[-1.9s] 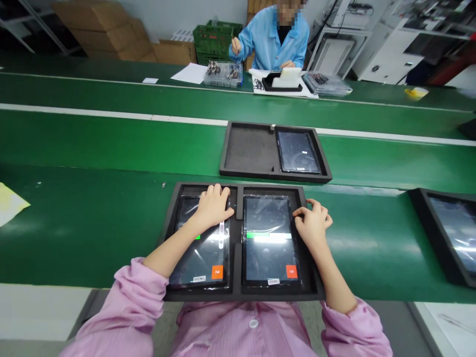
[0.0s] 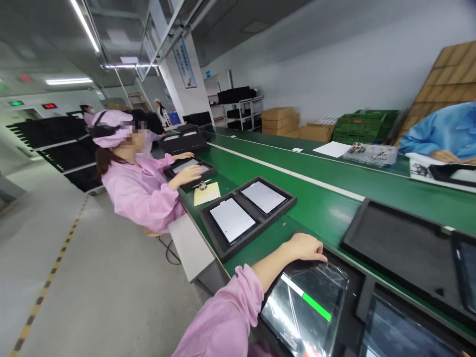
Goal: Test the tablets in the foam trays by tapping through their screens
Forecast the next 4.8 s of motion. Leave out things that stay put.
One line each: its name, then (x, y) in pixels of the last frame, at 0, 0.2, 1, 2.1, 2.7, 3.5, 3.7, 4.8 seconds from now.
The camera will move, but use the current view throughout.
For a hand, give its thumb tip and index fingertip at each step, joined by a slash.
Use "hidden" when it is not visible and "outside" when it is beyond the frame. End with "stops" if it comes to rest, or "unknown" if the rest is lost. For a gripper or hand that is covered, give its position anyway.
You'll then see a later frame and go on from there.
left hand: (328, 263)/(317, 257) (327, 259)/(317, 256) (322, 251)/(319, 252) (288, 264)/(283, 240) (296, 262)/(288, 238) (297, 289)/(305, 253) (296, 288)/(305, 254) (326, 279)/(331, 258)

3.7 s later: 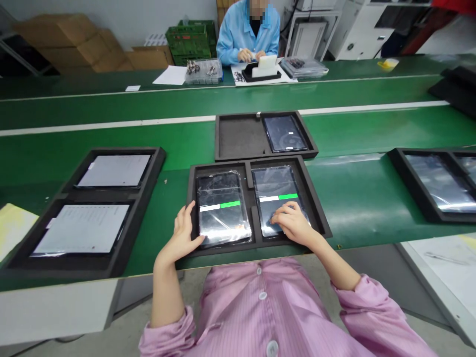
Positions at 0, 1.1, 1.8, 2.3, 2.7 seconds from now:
left hand: (202, 233)/(194, 202) (214, 206)/(211, 189) (211, 204)/(215, 178) (220, 199)/(222, 182) (238, 184)/(237, 179)
right hand: (279, 218)/(271, 225) (296, 193)/(287, 190) (297, 191)/(287, 186) (293, 194)/(285, 189) (300, 188)/(290, 178)

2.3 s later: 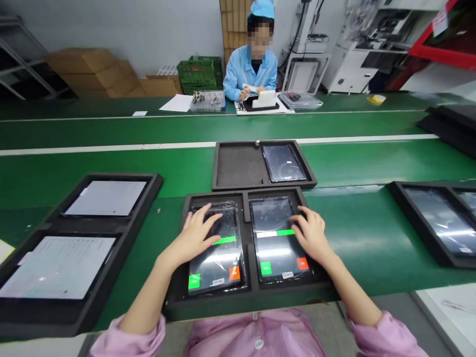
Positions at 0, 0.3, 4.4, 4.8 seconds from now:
left hand: (218, 234)/(221, 215) (237, 216)/(236, 209) unknown
right hand: (295, 230)/(287, 223) (303, 221)/(292, 209) (268, 244)/(258, 229) unknown

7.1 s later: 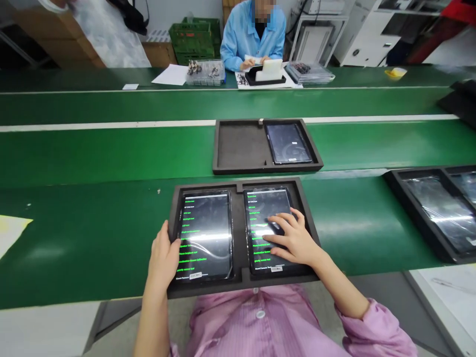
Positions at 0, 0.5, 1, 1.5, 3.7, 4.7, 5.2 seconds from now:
left hand: (175, 237)/(165, 221) (175, 236)/(151, 220) (183, 239)/(189, 234) (176, 233)/(184, 225) (214, 201)/(212, 206) (213, 191)/(211, 196) (215, 190)/(207, 189)
right hand: (269, 250)/(263, 238) (299, 236)/(288, 225) (272, 236)/(267, 227) (304, 218)/(297, 209) (291, 196)/(283, 195) (293, 194)/(285, 189) (291, 192)/(281, 178)

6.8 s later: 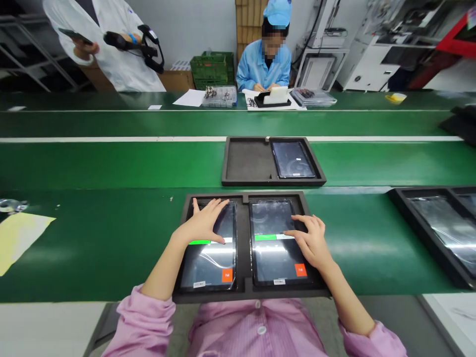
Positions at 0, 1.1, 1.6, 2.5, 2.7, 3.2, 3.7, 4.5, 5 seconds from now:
left hand: (223, 239)/(228, 202) (182, 218)/(202, 208) (182, 215)/(202, 205) (186, 213)/(202, 205) (186, 212)/(203, 205) (211, 202)/(204, 205) (222, 203)/(226, 203) (230, 215)/(233, 212) (233, 217)/(235, 215)
right hand: (296, 234)/(284, 234) (300, 235)/(290, 233) (273, 239)/(265, 240) (276, 242)/(275, 247) (278, 238)/(282, 250) (291, 226)/(289, 236) (289, 226)/(287, 236) (303, 218)/(292, 207) (300, 220)/(290, 211)

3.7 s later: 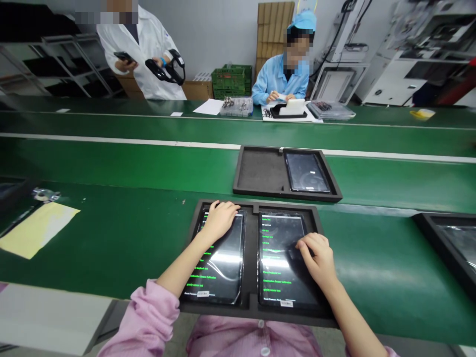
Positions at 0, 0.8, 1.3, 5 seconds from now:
left hand: (233, 210)/(237, 210) (240, 223)/(243, 220) (242, 226)/(244, 223) unknown
right hand: (301, 242)/(298, 252) (315, 235)/(304, 221) (313, 236)/(301, 225) unknown

